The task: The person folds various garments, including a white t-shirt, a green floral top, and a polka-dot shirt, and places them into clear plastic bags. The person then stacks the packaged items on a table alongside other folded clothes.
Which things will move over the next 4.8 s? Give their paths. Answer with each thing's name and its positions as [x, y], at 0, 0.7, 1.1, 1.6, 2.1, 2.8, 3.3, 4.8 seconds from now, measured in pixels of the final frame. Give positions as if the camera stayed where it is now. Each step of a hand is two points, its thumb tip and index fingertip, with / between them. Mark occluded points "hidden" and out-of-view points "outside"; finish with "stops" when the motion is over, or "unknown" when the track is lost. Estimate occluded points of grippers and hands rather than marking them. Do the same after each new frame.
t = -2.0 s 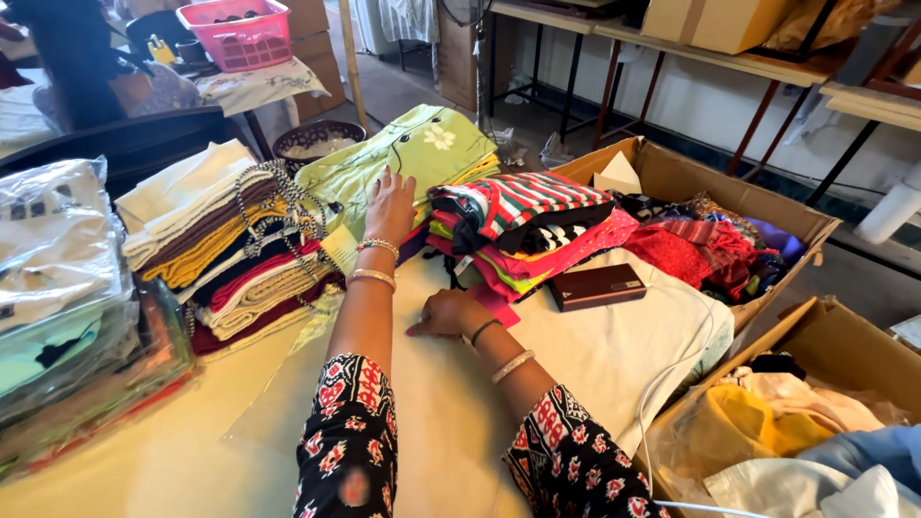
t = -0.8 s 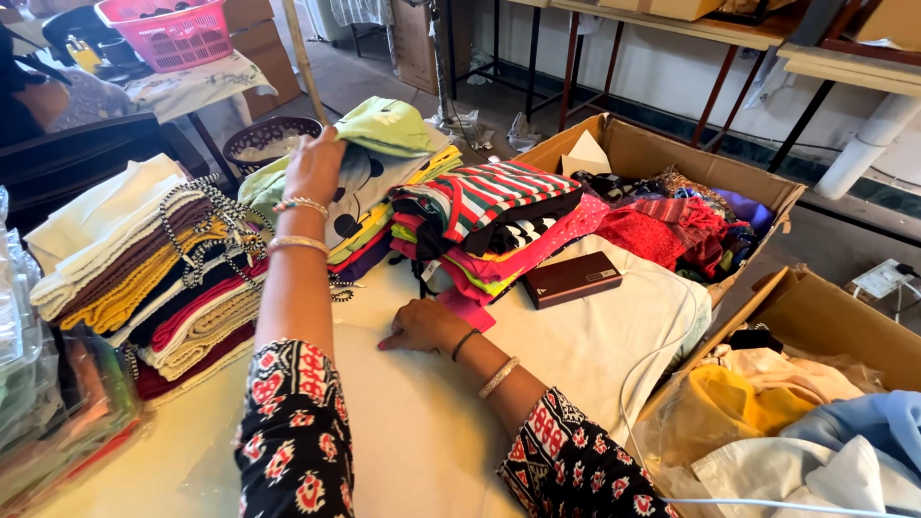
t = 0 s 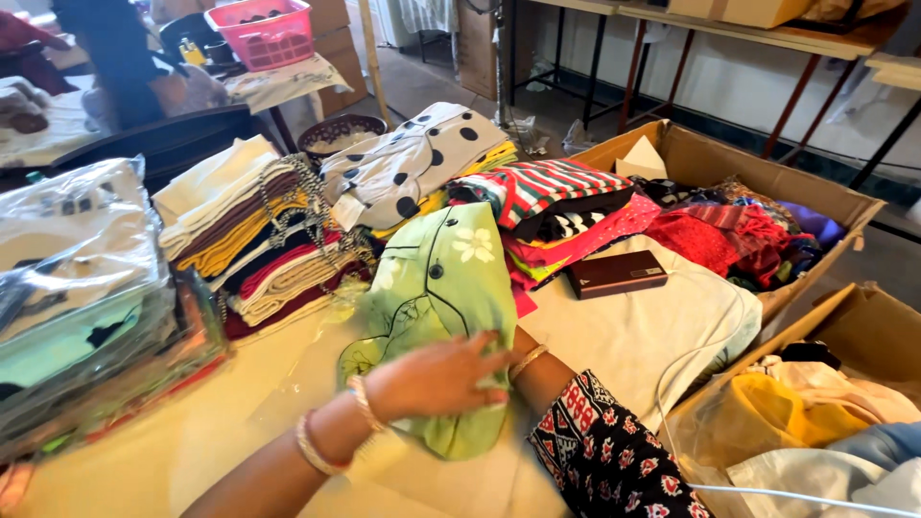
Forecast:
green floral top: [443, 319] [437, 331] [428, 338] [398, 349] [394, 345] [403, 353] [416, 356] [393, 345]
left hand: [493, 392]/[504, 343] [387, 310]/[386, 276] [366, 295]/[357, 252] [325, 309]/[314, 266] [312, 321]/[302, 275] [330, 424]/[337, 410] [343, 403]/[327, 363] [387, 413]/[381, 368]
right hand: [442, 250]/[420, 241] [446, 261]/[420, 260] [470, 254]/[450, 263] [431, 302]/[430, 252] [433, 275]/[418, 252] [465, 339]/[465, 346] [443, 315]/[444, 295] [383, 360]/[369, 327]

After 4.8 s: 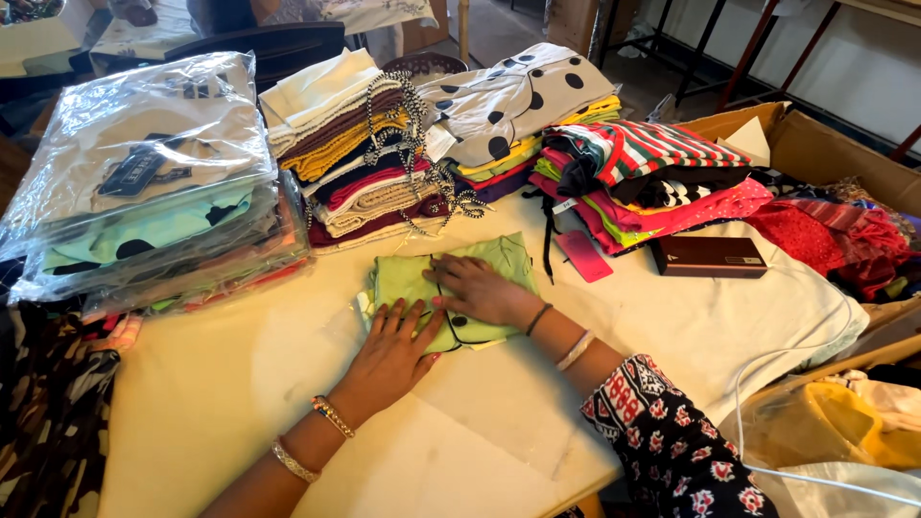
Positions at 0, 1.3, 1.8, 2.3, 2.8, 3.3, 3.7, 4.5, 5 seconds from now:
green floral top: [452, 294] [441, 330] [464, 324] [543, 334] [579, 333] [565, 361] [573, 356] [550, 371] [570, 333]
clear plastic bag: [455, 394] [455, 394] [455, 394] [455, 394] [447, 341] [386, 346] [371, 342] [363, 326] [365, 327]
left hand: [437, 355]/[439, 313] [369, 297]/[355, 276] [402, 344]/[407, 292] [416, 332]/[411, 292] [361, 316]/[370, 290] [346, 310]/[345, 289] [460, 398]/[450, 360] [440, 373]/[447, 360] [424, 370]/[440, 334]
right hand: [439, 305]/[429, 272] [481, 265]/[477, 241] [503, 296]/[481, 278] [597, 322]/[589, 304] [638, 342]/[629, 326] [618, 358]/[635, 333] [556, 301]/[561, 268] [531, 422]/[507, 353] [564, 346]/[563, 308]

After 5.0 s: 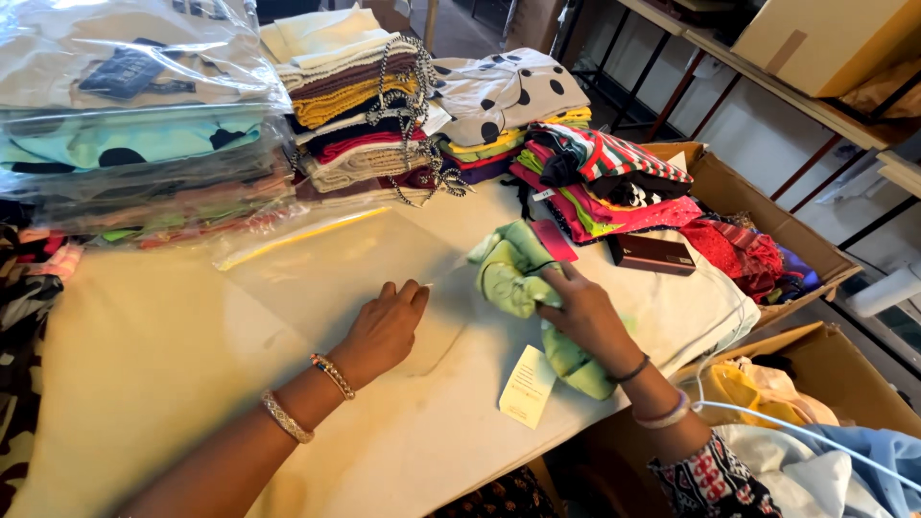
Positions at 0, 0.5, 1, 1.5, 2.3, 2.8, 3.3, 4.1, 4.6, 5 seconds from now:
green floral top: [544, 302] [497, 341] [449, 292] [412, 245] [410, 286] [412, 284] [418, 281] [432, 287] [435, 297] [444, 286]
clear plastic bag: [353, 281] [370, 256] [413, 235] [402, 270] [416, 300] [426, 312] [436, 311] [448, 309] [452, 319] [461, 312]
left hand: [404, 329]/[422, 296] [404, 322]/[439, 269] [480, 368]/[503, 345] [488, 400]/[548, 354] [472, 404]/[517, 362] [492, 363]/[493, 343] [474, 356]/[485, 316] [489, 425]/[507, 373] [493, 468]/[515, 421] [436, 406]/[485, 383]
right hand: [537, 313]/[540, 279] [492, 356]/[482, 319] [468, 322]/[469, 279] [432, 261]/[434, 221] [454, 286]/[436, 257] [471, 327]/[460, 287] [466, 374]/[455, 325] [577, 328]/[569, 338] [550, 321]/[549, 295] [581, 307]/[563, 292]

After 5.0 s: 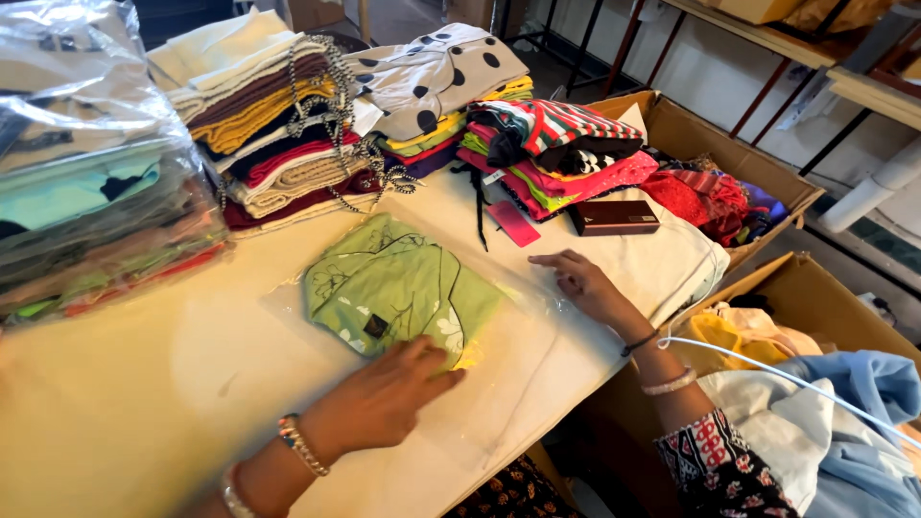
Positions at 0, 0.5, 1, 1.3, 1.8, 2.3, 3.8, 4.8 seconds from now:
green floral top: [400, 291] [413, 295] [421, 292] [430, 292] [446, 298] [441, 289] [434, 298] [427, 308]
clear plastic bag: [423, 314] [437, 315] [443, 312] [449, 311] [461, 311] [451, 294] [441, 303] [433, 310]
left hand: [414, 415]/[461, 380] [428, 434]/[450, 403] [424, 394]/[382, 362] [439, 394]/[392, 358] [443, 417]/[426, 376] [390, 392]/[386, 355] [482, 386]/[485, 320] [498, 420]/[502, 351]
right hand: [554, 278]/[534, 266] [545, 289]/[527, 289] [516, 281]/[504, 253] [531, 289]/[512, 279] [548, 319]/[535, 310] [547, 314]/[527, 287] [487, 315]/[478, 269] [400, 275]/[379, 250]

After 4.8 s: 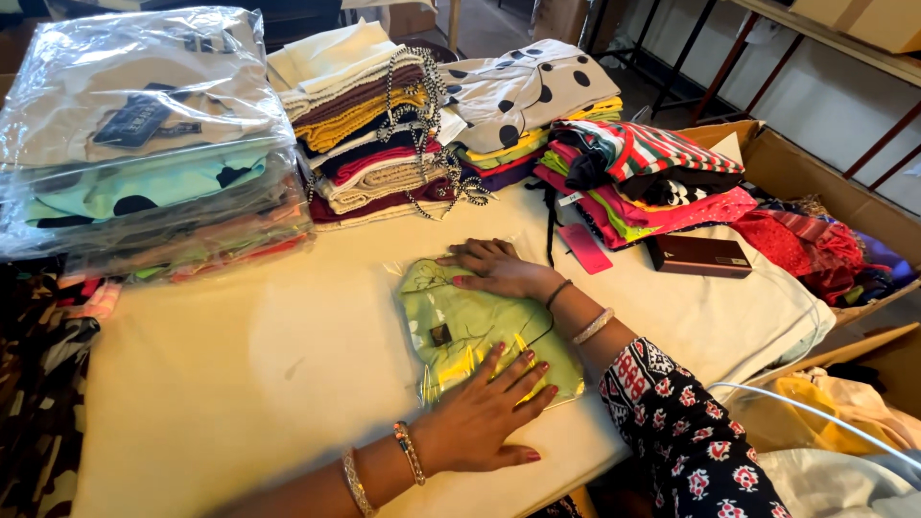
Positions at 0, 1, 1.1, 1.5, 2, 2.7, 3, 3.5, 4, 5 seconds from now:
green floral top: [482, 328] [487, 325] [490, 326] [492, 326] [497, 334] [494, 332] [490, 331] [495, 323] [489, 331] [410, 306]
clear plastic bag: [488, 331] [493, 328] [495, 329] [501, 331] [502, 340] [499, 339] [496, 337] [504, 327] [498, 332] [414, 313]
left hand: [540, 460]/[554, 388] [544, 474]/[555, 395] [544, 475]/[555, 397] [539, 467]/[551, 413] [481, 301]/[469, 256] [447, 287]/[419, 251] [483, 312]/[459, 260] [535, 376]/[525, 314] [483, 432]/[510, 388] [340, 345]/[294, 315]
right hand: [458, 288]/[441, 260] [500, 238]/[510, 231] [505, 235]/[515, 231] [527, 235]/[522, 231] [520, 245]/[516, 237] [532, 244]/[523, 234] [527, 245]/[521, 236] [520, 240]/[522, 235] [517, 250]/[515, 239] [490, 252]/[494, 255]

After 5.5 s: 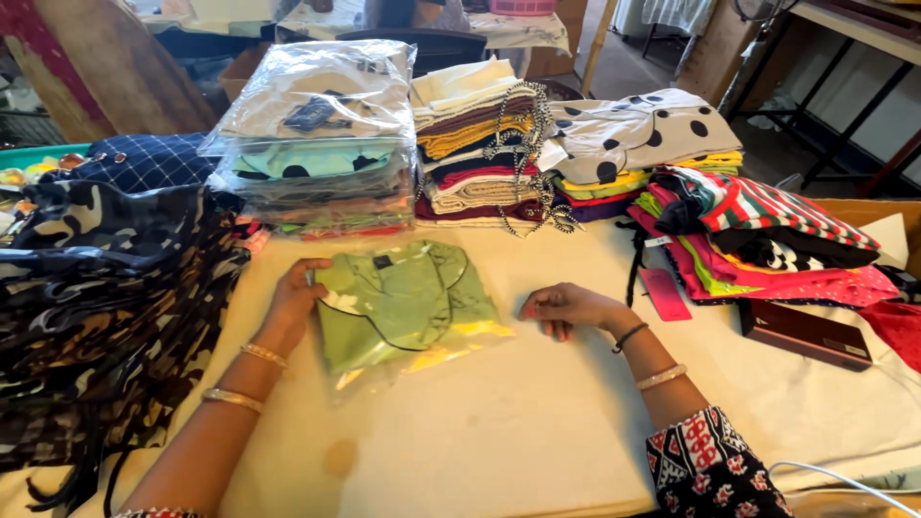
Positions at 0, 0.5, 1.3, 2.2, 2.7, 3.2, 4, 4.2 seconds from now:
green floral top: [403, 305] [432, 329] [334, 87] [330, 85] [336, 82] [328, 86] hidden hidden
clear plastic bag: [407, 314] [434, 336] [331, 91] [327, 89] [333, 86] [325, 89] hidden hidden
left hand: [330, 296]/[330, 267] [376, 311]/[392, 254] [313, 105]/[253, 84] [306, 102]/[276, 85] [348, 98]/[330, 81] [469, 139]/[462, 124] [603, 440]/[600, 428] [605, 436]/[612, 424]
right hand: [533, 312]/[524, 320] [538, 315]/[527, 321] [541, 310]/[526, 315] [541, 309]/[525, 311] [540, 311]/[525, 312] [532, 318]/[516, 318] [567, 352]/[567, 326] [642, 417]/[636, 396]

